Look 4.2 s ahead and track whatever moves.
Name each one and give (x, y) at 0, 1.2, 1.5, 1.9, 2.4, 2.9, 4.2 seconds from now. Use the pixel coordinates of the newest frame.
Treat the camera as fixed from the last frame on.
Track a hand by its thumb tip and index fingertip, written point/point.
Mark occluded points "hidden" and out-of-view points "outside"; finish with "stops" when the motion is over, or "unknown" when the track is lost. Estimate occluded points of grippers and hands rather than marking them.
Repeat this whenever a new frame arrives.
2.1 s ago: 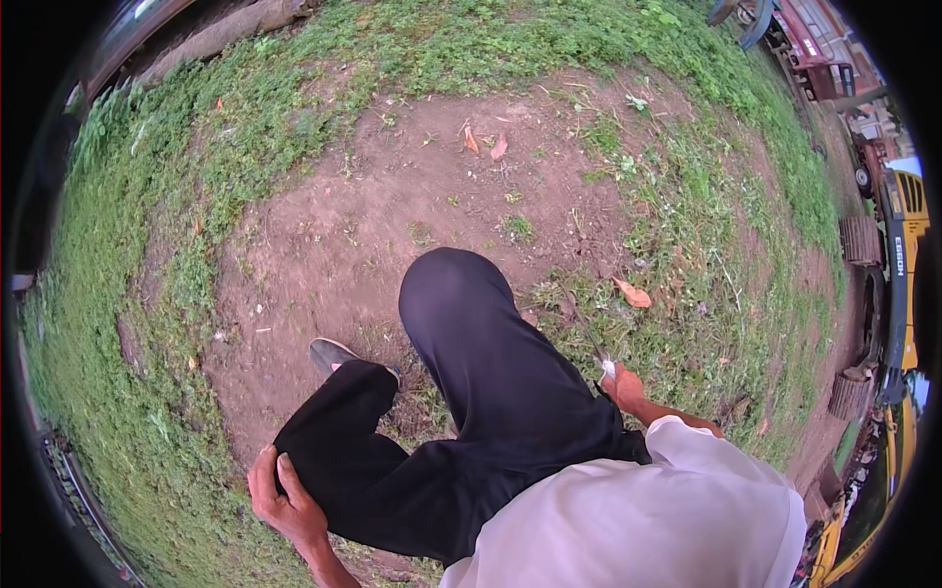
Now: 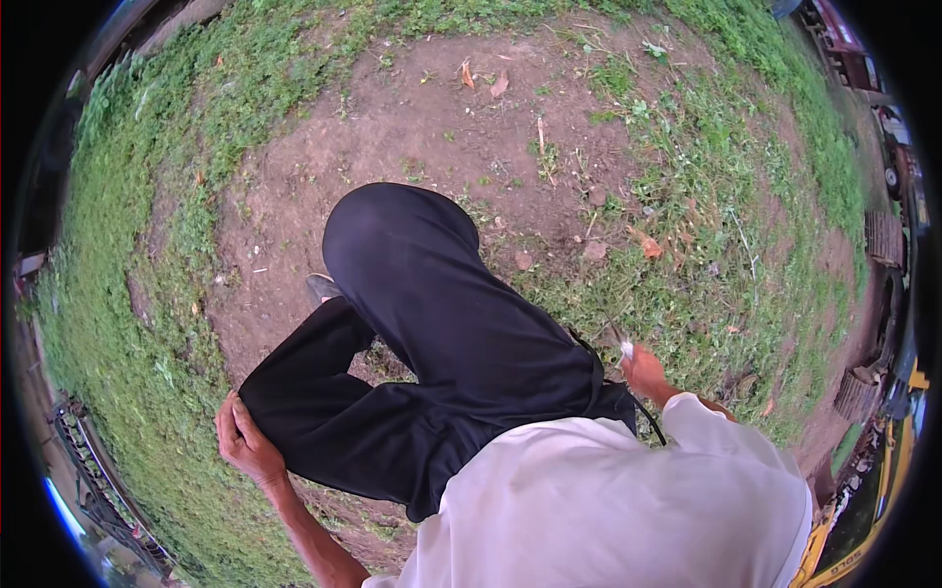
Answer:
small hand hoe with white-wrapped handle: (620, 338) (615, 371) (545, 247) (564, 302) (603, 346) (544, 244) (604, 362)
right hand: (622, 359)/(635, 355) (616, 383)/(622, 385) (548, 274)/(556, 279) (565, 322)/(579, 319) (610, 365)/(619, 361) (545, 268)/(559, 270) (614, 376)/(625, 372)

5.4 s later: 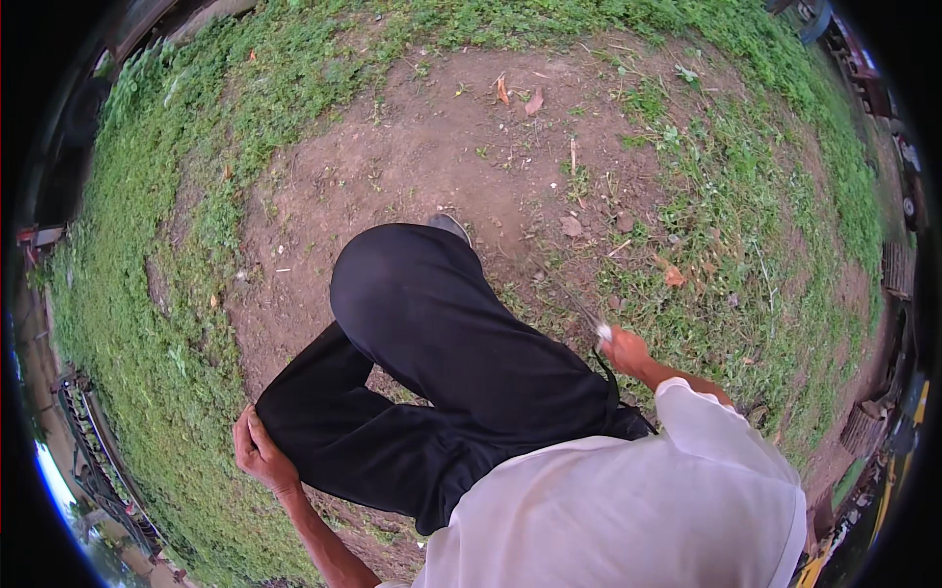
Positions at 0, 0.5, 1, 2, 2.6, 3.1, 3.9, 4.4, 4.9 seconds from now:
small hand hoe with white-wrapped handle: (587, 315) (589, 294) (537, 209) (509, 184) (651, 365) (622, 284) (669, 361) (646, 319) (629, 325)
right hand: (604, 344)/(615, 338) (594, 324)/(605, 325) (543, 238)/(555, 238) (514, 209)/(527, 212) (650, 391)/(664, 388) (615, 307)/(624, 315) (664, 386)/(675, 387) (638, 342)/(638, 353) (618, 344)/(622, 357)

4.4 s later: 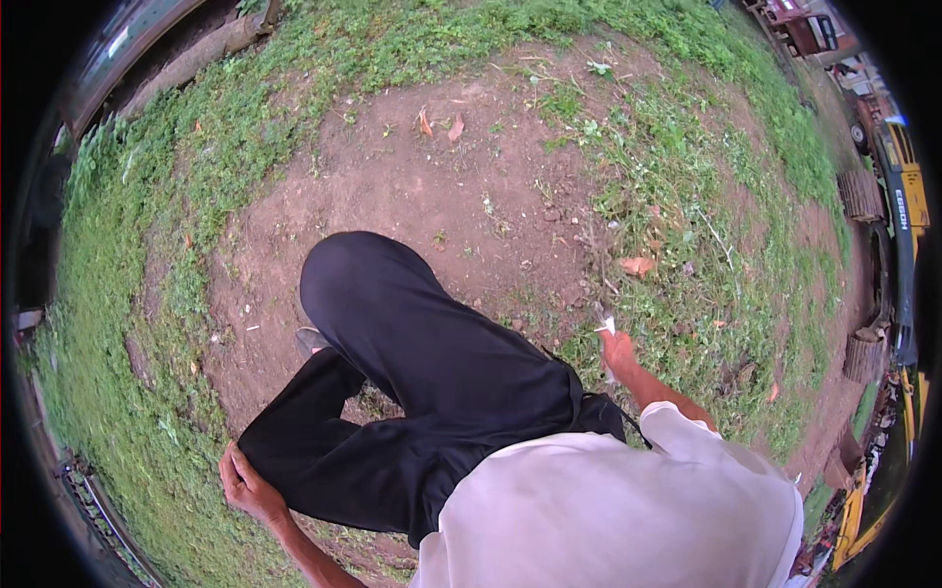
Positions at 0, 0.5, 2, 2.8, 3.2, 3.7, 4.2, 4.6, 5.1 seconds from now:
small hand hoe with white-wrapped handle: (605, 307) (588, 317) (554, 241) (534, 225) (523, 226) (529, 219) (530, 219) (537, 220) (541, 228)
left hand: (232, 451)/(231, 442) (235, 449)/(235, 442) (248, 441)/(245, 438) (229, 521)/(200, 512) unknown
right hand: (602, 332)/(605, 343) (581, 338)/(589, 349) (565, 239)/(577, 233) (539, 222)/(550, 207) (528, 217)/(540, 202) (532, 211)/(545, 201) (536, 207)/(554, 199) (542, 213)/(556, 201) (547, 224)/(565, 213)

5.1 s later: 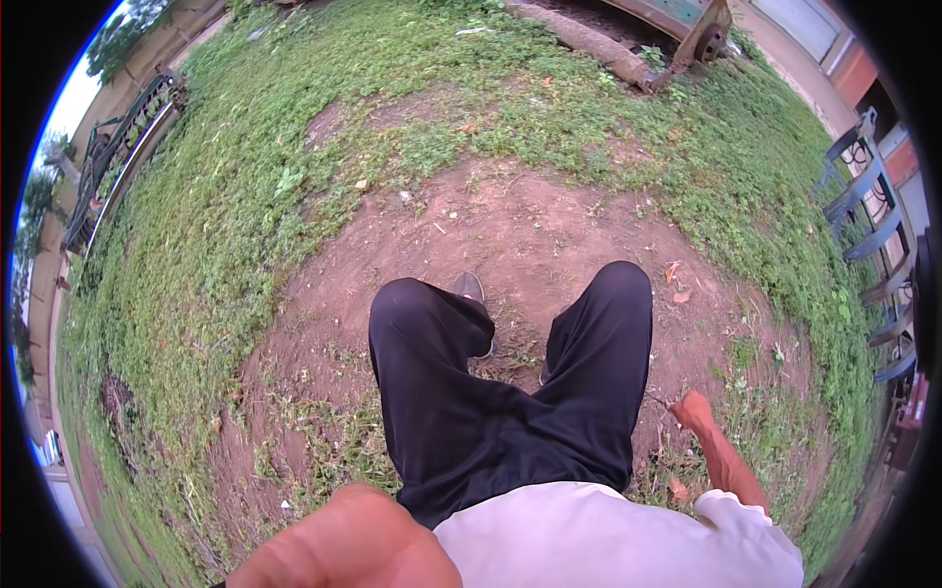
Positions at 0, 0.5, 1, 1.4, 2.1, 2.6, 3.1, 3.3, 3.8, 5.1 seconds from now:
small hand hoe with white-wrapped handle: (665, 404) (662, 409) (656, 431) (668, 405) (686, 358) (626, 210) (596, 271) (601, 293) (593, 216) (600, 259)
right hand: (672, 406)/(685, 411) (671, 413)/(679, 416) (655, 440)/(662, 444) (641, 458)/(649, 459) (681, 375)/(684, 380) (614, 225)/(614, 238) (595, 286)/(599, 298) (597, 303)/(602, 316) (588, 229)/(586, 245) (596, 270)/(602, 284)

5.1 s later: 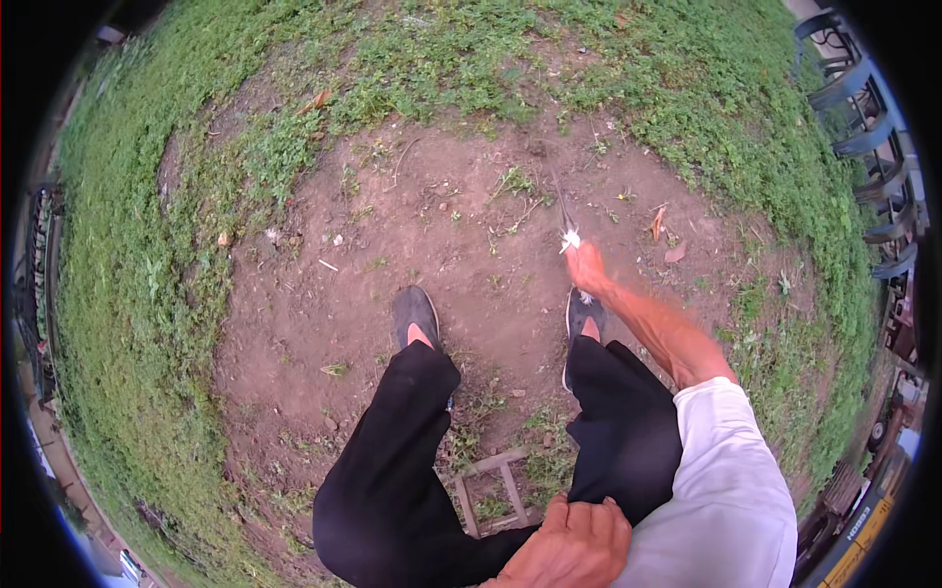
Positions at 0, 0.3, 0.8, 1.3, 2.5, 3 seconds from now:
small hand hoe with white-wrapped handle: (567, 220) (579, 140) (573, 215) (569, 146) (546, 238) (497, 188)
left hand: (602, 536)/(603, 513) (596, 535)/(597, 509) (600, 537)/(600, 509) (592, 539)/(593, 514) (591, 542)/(591, 515) (587, 539)/(584, 511)
right hand: (565, 241)/(575, 253) (566, 163)/(575, 182) (574, 241)/(583, 251) (560, 176)/(572, 189) (551, 267)/(564, 271) (504, 206)/(517, 217)

